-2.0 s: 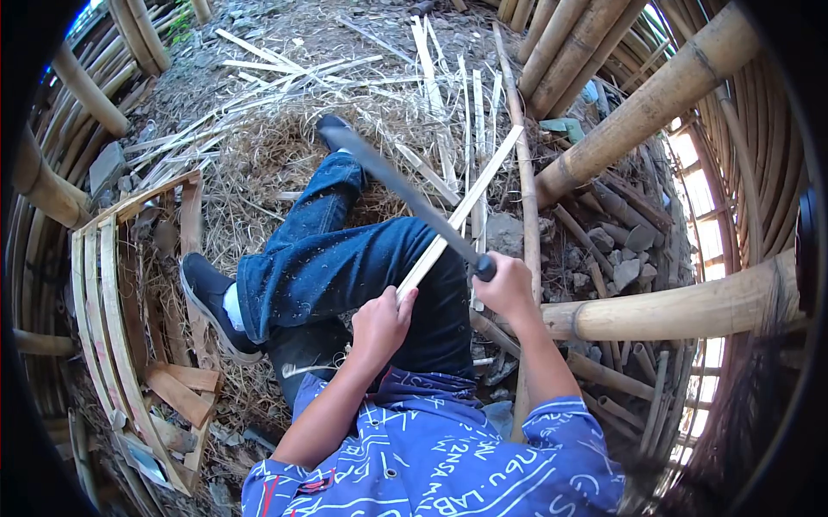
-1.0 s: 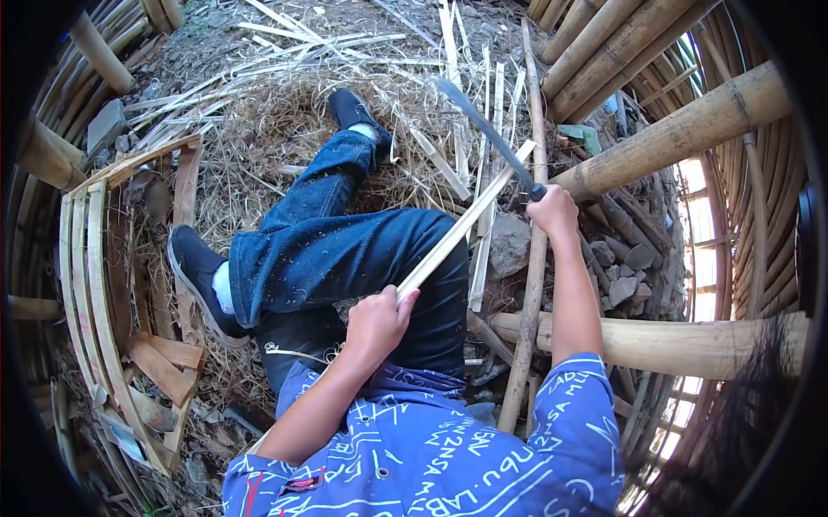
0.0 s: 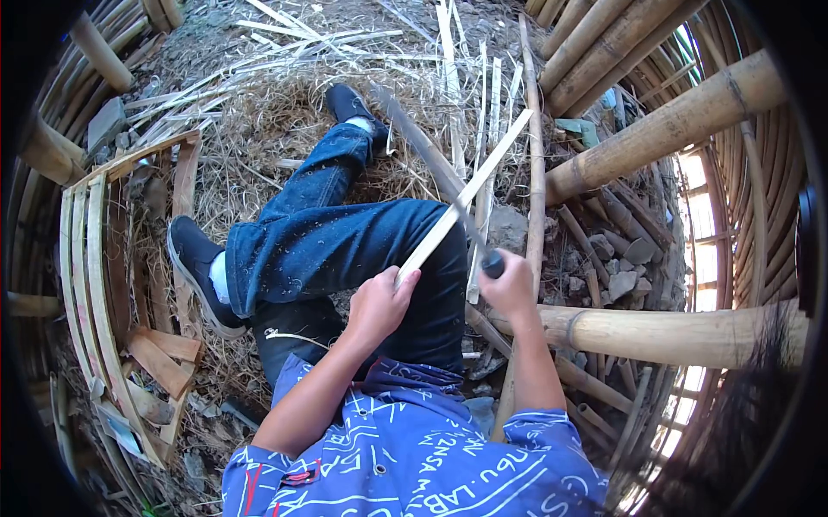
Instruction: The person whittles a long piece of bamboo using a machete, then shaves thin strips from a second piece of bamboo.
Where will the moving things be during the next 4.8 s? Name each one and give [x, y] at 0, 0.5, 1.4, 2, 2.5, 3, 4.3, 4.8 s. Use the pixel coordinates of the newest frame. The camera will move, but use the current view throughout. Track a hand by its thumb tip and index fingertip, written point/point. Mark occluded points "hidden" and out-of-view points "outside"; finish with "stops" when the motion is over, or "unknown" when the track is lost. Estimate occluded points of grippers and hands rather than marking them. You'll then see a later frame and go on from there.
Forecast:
machete with a dark handle: [444, 185] [445, 169] [528, 163] [398, 214] [456, 184] [513, 148] [417, 203] [516, 161]
long split bamboo strip: [409, 269] [409, 271] [399, 276] [400, 270] [393, 277] [382, 279] [390, 287] [373, 296]
left hand: [416, 267]/[398, 287] [418, 268]/[400, 289] [404, 275]/[398, 278] [399, 273]/[397, 272] stops
right hand: [482, 265]/[486, 259] [495, 228]/[500, 225] [511, 225]/[512, 230] [465, 274]/[470, 269] [507, 247]/[513, 244] [544, 214]/[546, 217] [479, 267]/[484, 261] [541, 221]/[543, 225]

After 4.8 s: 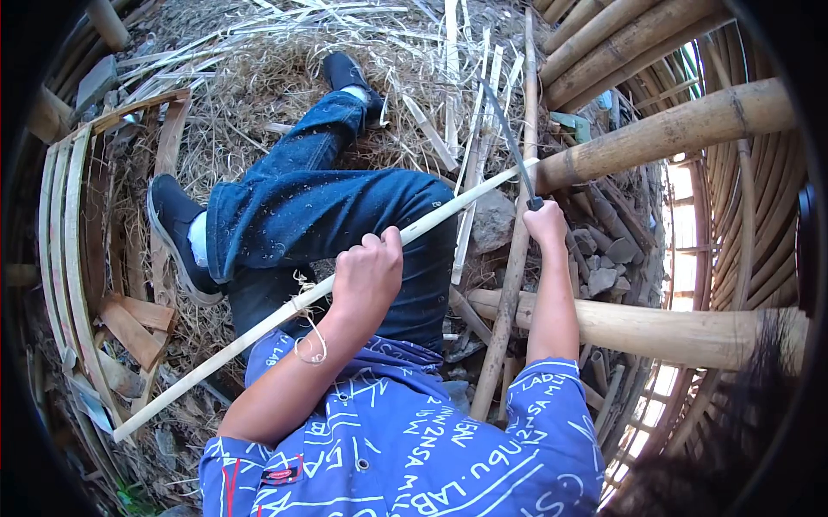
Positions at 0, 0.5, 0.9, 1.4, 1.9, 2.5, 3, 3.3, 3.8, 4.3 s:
machete with a dark handle: [512, 145] [530, 130] [538, 146] [411, 175] [497, 149] [534, 150] [516, 174] [524, 180] [490, 135] [436, 119]
long split bamboo strip: [360, 265] [355, 270] [371, 263] [383, 255] [365, 262] [366, 266] [376, 255] [374, 255] [318, 233] [301, 231]
left hand: [383, 243]/[381, 246] [384, 248]/[384, 248] [384, 249]/[376, 250] [402, 241]/[387, 249] [394, 244]/[379, 252] [383, 255]/[368, 262] [380, 253]/[367, 277] [383, 253]/[371, 275] [329, 241]/[321, 255] [294, 229]/[292, 264]
right hand: [532, 206]/[533, 211] [530, 181]/[535, 184] [517, 207]/[518, 216] [480, 236]/[482, 228] [530, 215]/[533, 214] [543, 193]/[545, 196] [480, 217]/[480, 224] [479, 228]/[476, 238] [464, 221]/[466, 228] [437, 214]/[443, 219]

